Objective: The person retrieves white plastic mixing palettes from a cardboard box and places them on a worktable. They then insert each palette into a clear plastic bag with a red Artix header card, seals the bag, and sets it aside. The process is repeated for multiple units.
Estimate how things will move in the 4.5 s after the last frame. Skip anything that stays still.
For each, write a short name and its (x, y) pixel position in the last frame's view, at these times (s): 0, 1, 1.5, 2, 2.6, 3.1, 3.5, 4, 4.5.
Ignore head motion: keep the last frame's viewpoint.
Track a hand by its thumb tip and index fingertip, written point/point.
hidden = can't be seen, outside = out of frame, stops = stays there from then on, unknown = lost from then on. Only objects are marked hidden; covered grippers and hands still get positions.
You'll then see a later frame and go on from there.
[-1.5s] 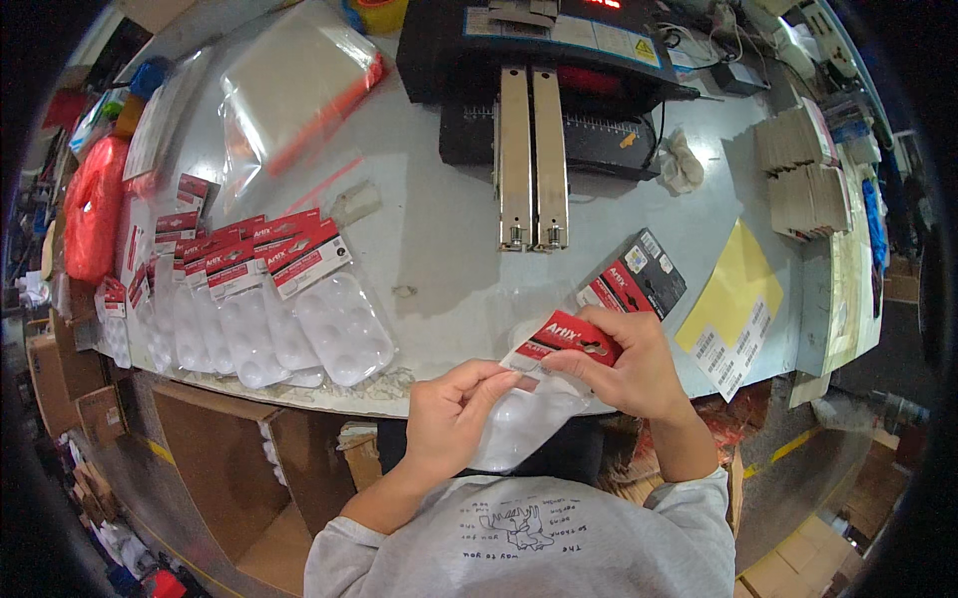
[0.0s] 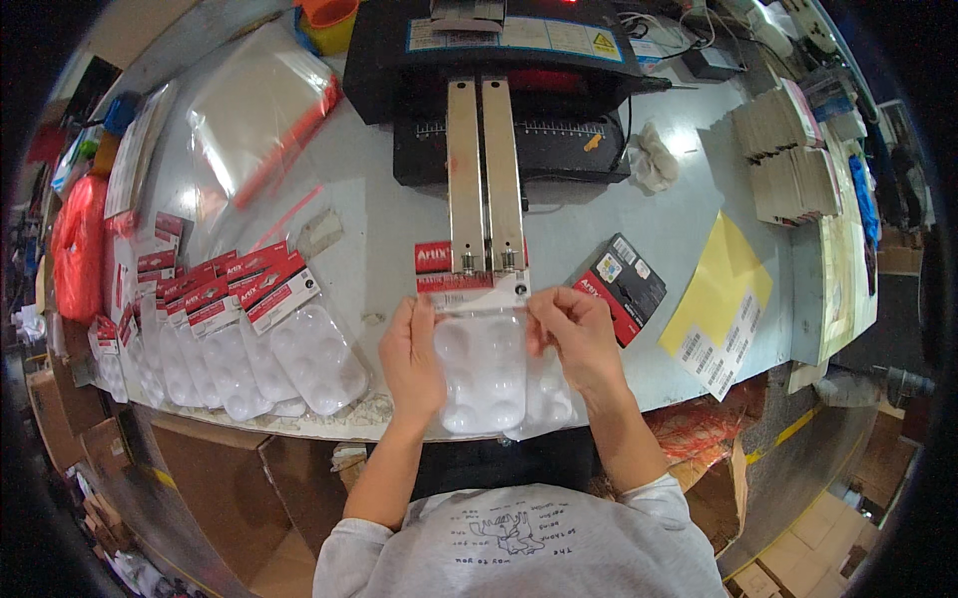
bagged white mixing palette: (481, 371) (346, 346) (346, 346) (346, 346) (346, 346) (346, 346) (346, 346) (346, 346) hidden
red Artix header card: (467, 275) (309, 277) (309, 277) (309, 277) (309, 277) (309, 277) (309, 277) (309, 277) hidden
bagged white mixing palette: (549, 392) (549, 392) (498, 431) (501, 429) (479, 388) (479, 390) (481, 378) (462, 361) (328, 344)
red Artix header card: hidden (601, 299) (518, 358) (521, 362) (474, 306) (471, 308) (470, 289) (440, 257) (298, 264)
left hand: (420, 299)/(432, 322) (472, 344)/(459, 339) (480, 388)/(483, 389) (478, 378)/(479, 379) (422, 321)/(430, 344) (421, 327)/(435, 350) (425, 309)/(430, 339) (398, 283)/(405, 299) (482, 349)/(463, 347)
right hand: (534, 298)/(524, 314) (593, 301)/(637, 253) (501, 364)/(542, 339) (516, 358)/(545, 341) (537, 330)/(526, 346) (539, 332)/(529, 331) (529, 321)/(526, 321) (557, 293)/(573, 262) (563, 333)/(626, 257)

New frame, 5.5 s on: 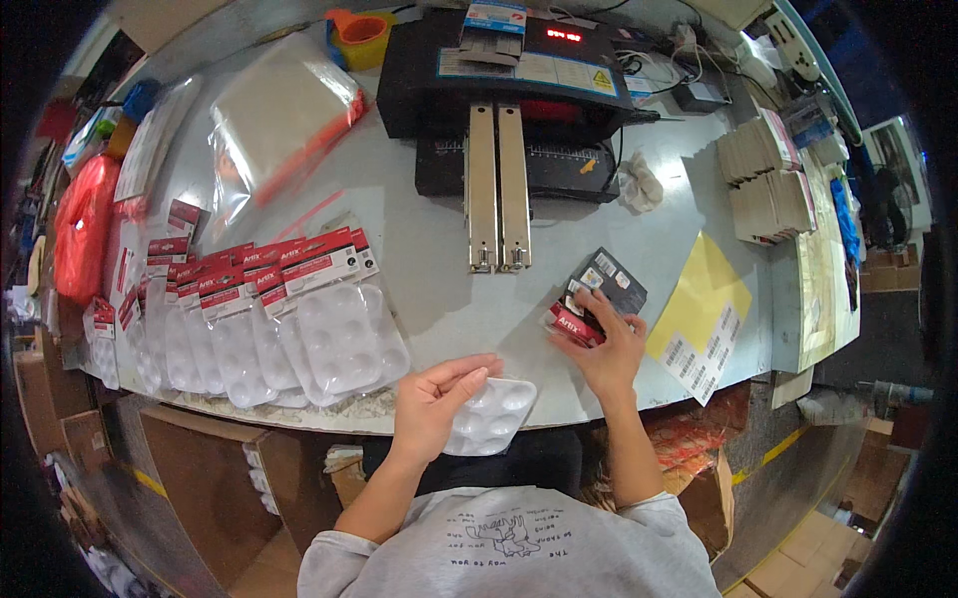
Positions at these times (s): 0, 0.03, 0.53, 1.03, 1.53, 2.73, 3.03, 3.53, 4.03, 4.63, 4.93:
bagged white mixing palette: (489, 416) (488, 415) (502, 416) (513, 416) (511, 418) (479, 356) (478, 329) (311, 343) (262, 342) hidden hidden
red Artix header card: (584, 314) (583, 316) (538, 388) (567, 348) (528, 361) (474, 276) (469, 244) (297, 270) (256, 271) hidden hidden
pile of packaged palettes with red headers: (232, 329) (232, 329) (232, 329) (232, 329) (232, 329) (232, 329) (232, 329) (232, 329) (206, 323) (165, 320) hidden
left hand: (479, 373)/(488, 359) (481, 375)/(490, 360) (503, 384)/(512, 367) (499, 382)/(510, 368) (496, 383)/(494, 382) (429, 290)/(440, 308) (429, 260)/(435, 287) (297, 307)/(267, 274) (335, 316)/(324, 280) (244, 346)/(239, 314) (364, 256)/(363, 219)
right hand: (557, 337)/(590, 294) (560, 334)/(590, 298) (526, 393)/(528, 347) (564, 336)/(563, 324) (523, 370)/(559, 356) (525, 294)/(519, 310) (524, 266)/(515, 280) (555, 323)/(623, 262) (579, 315)/(633, 259) (579, 322)/(637, 277) (620, 466)/(657, 471)

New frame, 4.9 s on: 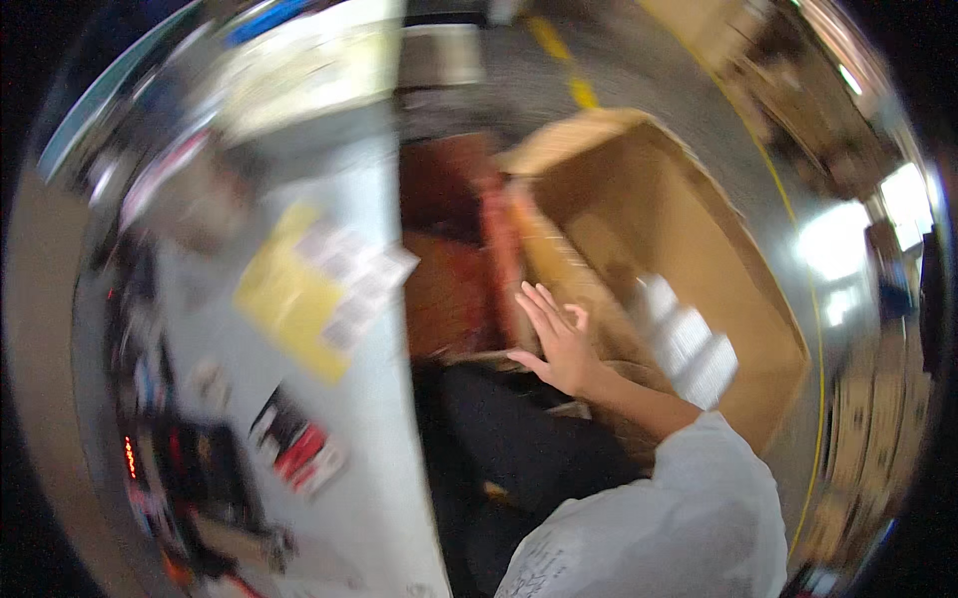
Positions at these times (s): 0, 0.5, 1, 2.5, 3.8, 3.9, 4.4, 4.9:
stack of bagged white palettes: hidden (650, 308) (650, 308) (648, 310) (640, 310) (641, 313) (619, 323) (632, 284)
left hand: outside (595, 256)/(584, 244) (575, 260)/(562, 252) (566, 269)/(552, 258) (567, 270)/(551, 263) (565, 275)/(551, 263) (568, 274)/(551, 265) (621, 281)/(599, 243)
right hand: (517, 361)/(527, 301) (636, 360)/(633, 359) (596, 338)/(606, 324) (643, 336)/(651, 325) (631, 333)/(647, 312) (636, 333)/(651, 316) (611, 342)/(629, 326) (624, 318)/(639, 286)

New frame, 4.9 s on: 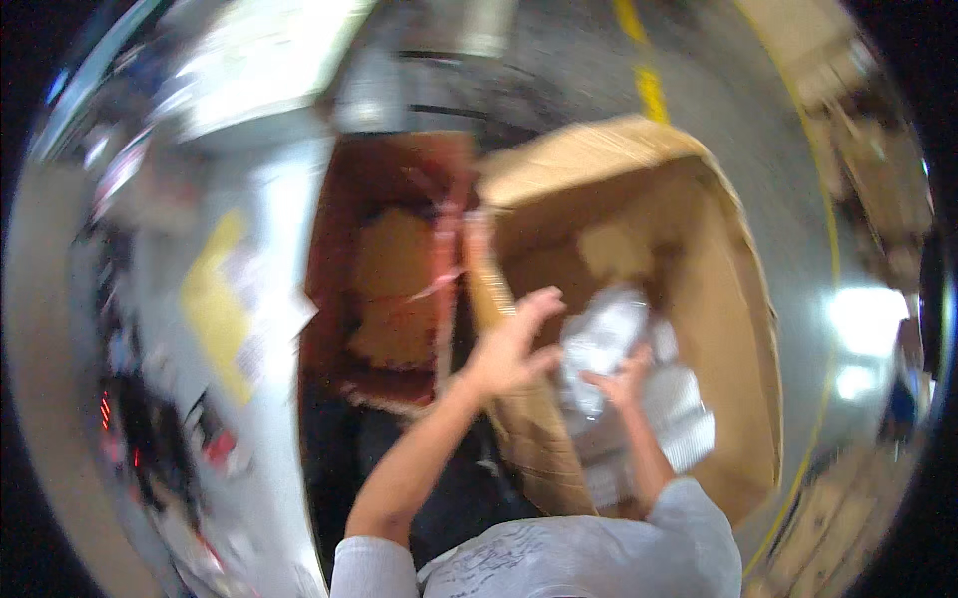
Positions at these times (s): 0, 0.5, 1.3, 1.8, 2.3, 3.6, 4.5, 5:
stack of red and black header cards: (217, 438) (217, 438) (217, 438) (217, 438) (217, 438) (217, 438) (206, 417) (199, 417)
stack of bagged white palettes: (602, 344) (333, 540) (272, 562) (280, 584) (293, 555) (280, 559) (274, 556) (272, 552)
stack of bagged white palettes: hidden outside (180, 546) (188, 571) (227, 582) (203, 566) (188, 563) (188, 563)
left hand: (562, 360)/(557, 307) (263, 510)/(295, 482) (274, 534)/(281, 506) (297, 593)/(288, 571) (291, 556)/(300, 546) (286, 558)/(286, 552) (281, 552)/(287, 544) (252, 550)/(254, 554)
right hand: (581, 374)/(614, 343) (383, 567)/(357, 486) (240, 539)/(247, 526) (275, 524)/(239, 482) (248, 512)/(233, 474) (262, 511)/(249, 473) (248, 430)/(199, 376) (238, 403)/(202, 348)

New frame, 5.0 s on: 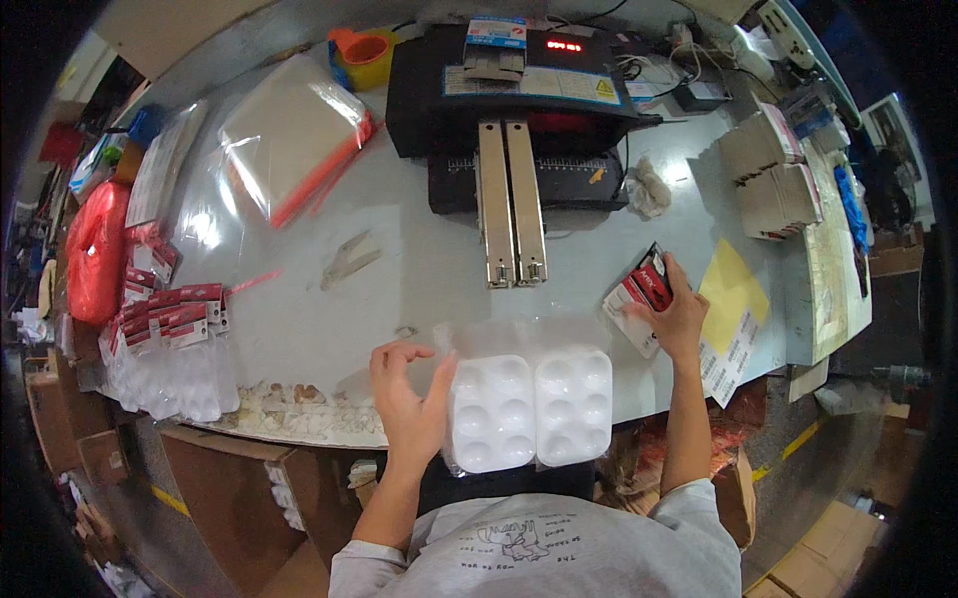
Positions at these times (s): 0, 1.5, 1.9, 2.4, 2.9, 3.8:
bagged white mixing palette: (491, 410) (525, 441) (506, 427) (500, 391) (497, 384) (345, 370)
red Artix header card: (639, 296) (541, 357) (516, 338) (502, 288) (500, 275) (309, 309)
left hand: (448, 363)/(423, 357) (502, 382)/(504, 383) (456, 366)/(465, 367) (454, 313)/(453, 329) (442, 303)/(442, 317) (442, 372)/(426, 376)
right hand: (624, 311)/(667, 259) (530, 361)/(569, 345) (570, 372)/(558, 377) (549, 315)/(548, 335) (561, 296)/(548, 306) (647, 300)/(666, 274)

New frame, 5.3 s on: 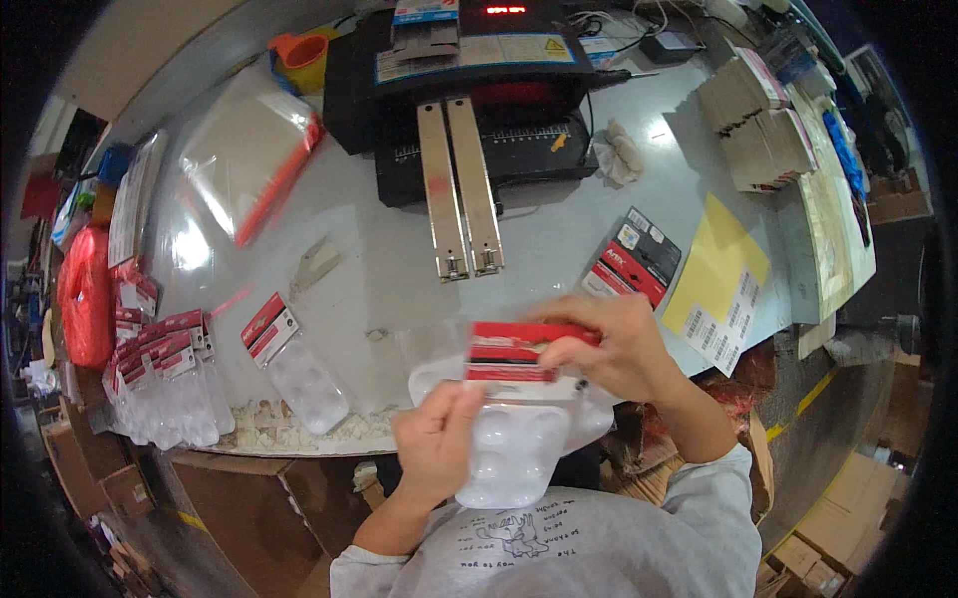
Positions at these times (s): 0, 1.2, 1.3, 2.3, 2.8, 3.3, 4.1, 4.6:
bagged white mixing palette: (509, 453) (471, 362) (461, 367) (327, 366) stops
red Artix header card: (528, 360) (452, 259) (441, 265) (293, 298) stops
bagged white mixing palette: hidden hidden hidden (550, 437) (510, 461) (517, 430) (489, 420) (470, 370)
red Artix header card: (633, 259) (633, 259) (633, 259) (579, 298) (538, 373) (523, 361) (467, 321) (443, 272)
left hand: (469, 388)/(475, 392) (401, 294)/(406, 302) (387, 298)/(392, 302) (501, 374)/(500, 370) (492, 407)/(500, 399) (488, 385)/(488, 387) (422, 350)/(432, 362) (386, 308)/(385, 313)
right hand: (544, 343)/(547, 318) (523, 286)/(513, 288) (534, 292)/(523, 288) (574, 323)/(584, 262) (518, 391)/(549, 357) (511, 349)/(545, 325) (531, 332)/(532, 353) (545, 269)/(542, 270)

